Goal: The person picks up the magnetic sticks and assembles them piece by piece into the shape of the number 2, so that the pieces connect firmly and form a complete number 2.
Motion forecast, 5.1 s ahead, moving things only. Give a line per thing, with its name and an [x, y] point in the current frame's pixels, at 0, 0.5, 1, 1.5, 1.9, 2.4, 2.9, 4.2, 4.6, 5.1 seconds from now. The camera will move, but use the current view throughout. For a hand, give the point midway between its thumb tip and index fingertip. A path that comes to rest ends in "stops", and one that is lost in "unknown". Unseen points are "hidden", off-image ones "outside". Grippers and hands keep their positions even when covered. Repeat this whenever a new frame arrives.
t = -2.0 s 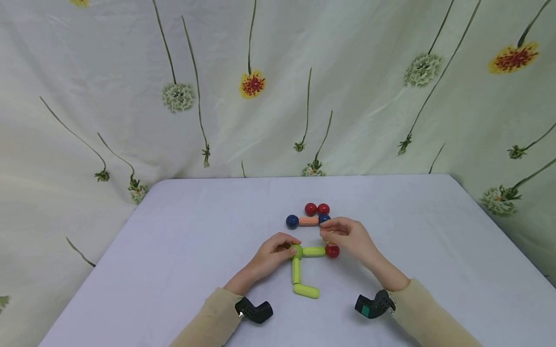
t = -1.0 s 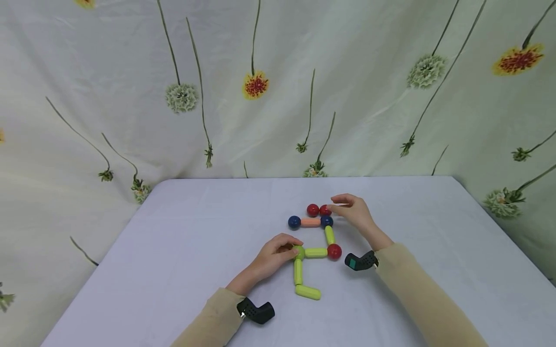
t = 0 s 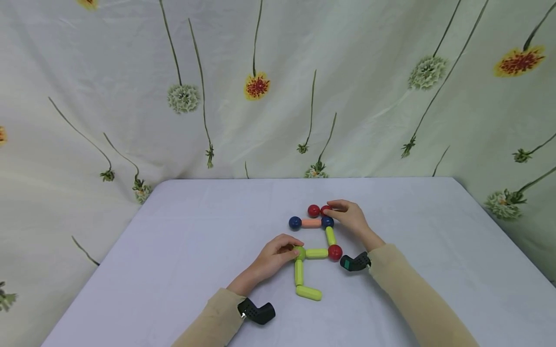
red magnetic ball: [326, 210] [327, 210] [329, 207] [325, 210] [319, 219] [314, 242] [311, 264] [306, 283] [305, 287] [304, 292]
lime green magnetic stick: [309, 293] [309, 293] [309, 293] [309, 293] [309, 293] [309, 293] [309, 293] [303, 300] [296, 300] [292, 301]
right hand: [315, 207] [317, 206] [319, 203] [314, 205] [307, 216] [302, 237] [297, 261] [292, 280] [291, 285] [289, 290]

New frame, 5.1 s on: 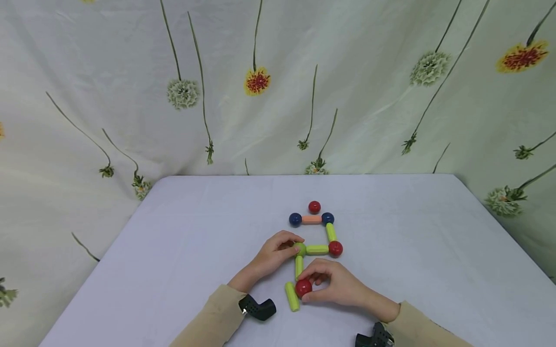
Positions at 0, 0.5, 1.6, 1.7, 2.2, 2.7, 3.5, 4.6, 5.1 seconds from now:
right hand: [289, 287] [288, 287] [287, 288] [287, 288] [287, 287] [288, 287] [286, 297] [282, 307] [282, 307]

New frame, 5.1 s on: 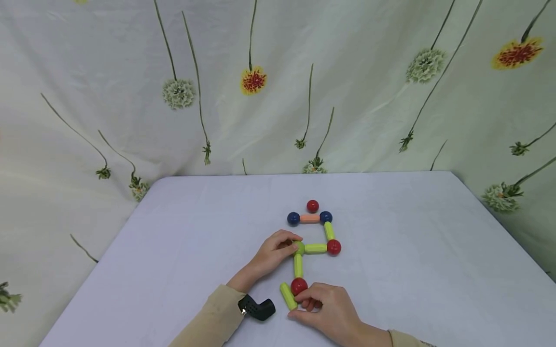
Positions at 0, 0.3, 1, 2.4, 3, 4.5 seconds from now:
lime green magnetic stick: [288, 297] [288, 297] [288, 297] [290, 309] [305, 304] [321, 286]
right hand: [281, 306] [281, 307] [279, 306] [288, 310] [303, 301] [319, 286]

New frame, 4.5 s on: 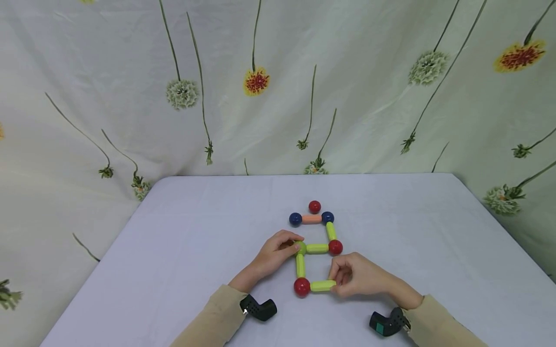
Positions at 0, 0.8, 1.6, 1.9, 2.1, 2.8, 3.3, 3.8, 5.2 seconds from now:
left hand: [290, 242] [290, 242] [291, 242] [291, 240] [290, 239] [285, 242] [289, 258] [294, 271] [297, 280]
right hand: [321, 287] [320, 286] [319, 287] [319, 279] [322, 267] [321, 223] [315, 209] [310, 204] [304, 203]

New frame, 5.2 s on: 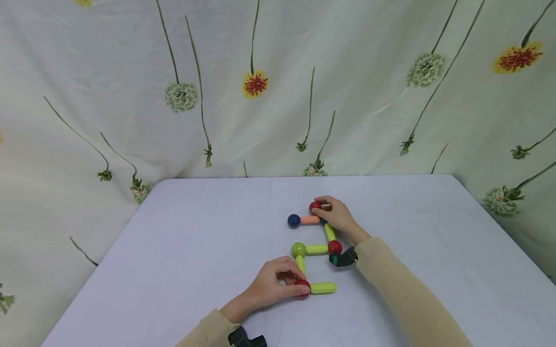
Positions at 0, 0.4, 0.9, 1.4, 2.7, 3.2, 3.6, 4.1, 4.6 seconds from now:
red magnetic ball: [315, 208] [318, 207] [321, 204] [325, 212] [344, 254] [344, 262] [343, 267] [342, 270] [342, 272]
left hand: [296, 282] [296, 281] [295, 279] [295, 274] stops
right hand: [303, 205] [304, 204] [309, 202] [311, 210] [330, 253] [329, 260] [328, 265] [328, 269] [327, 270]

